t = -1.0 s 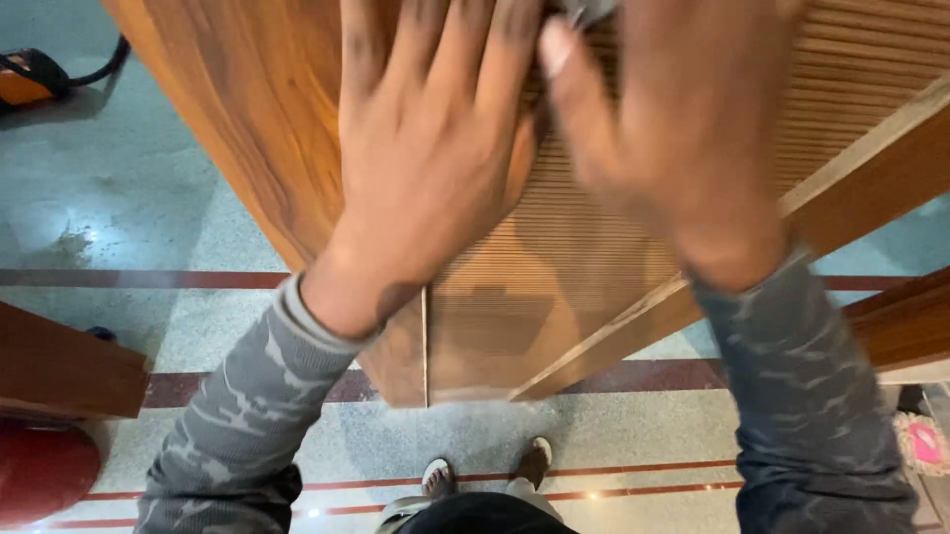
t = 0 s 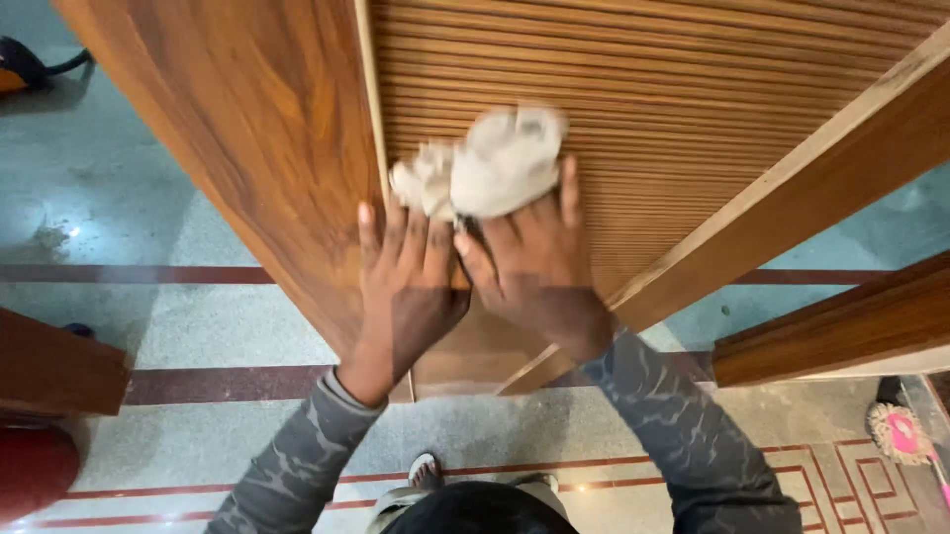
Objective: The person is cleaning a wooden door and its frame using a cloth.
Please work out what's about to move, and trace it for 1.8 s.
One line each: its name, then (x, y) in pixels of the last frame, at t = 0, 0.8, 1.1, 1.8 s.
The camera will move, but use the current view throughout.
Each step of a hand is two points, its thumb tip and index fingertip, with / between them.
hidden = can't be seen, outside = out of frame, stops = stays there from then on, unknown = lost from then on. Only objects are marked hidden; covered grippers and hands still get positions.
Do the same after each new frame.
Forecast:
off-white cleaning cloth: (487, 166) (741, 152) (656, 245) (600, 209)
left hand: (456, 251)/(443, 208) (677, 225)/(676, 177) (632, 301)/(631, 276) (562, 274)/(549, 228)
right hand: (461, 237)/(473, 186) (742, 213)/(739, 192) (662, 282)/(664, 272) (611, 250)/(617, 239)

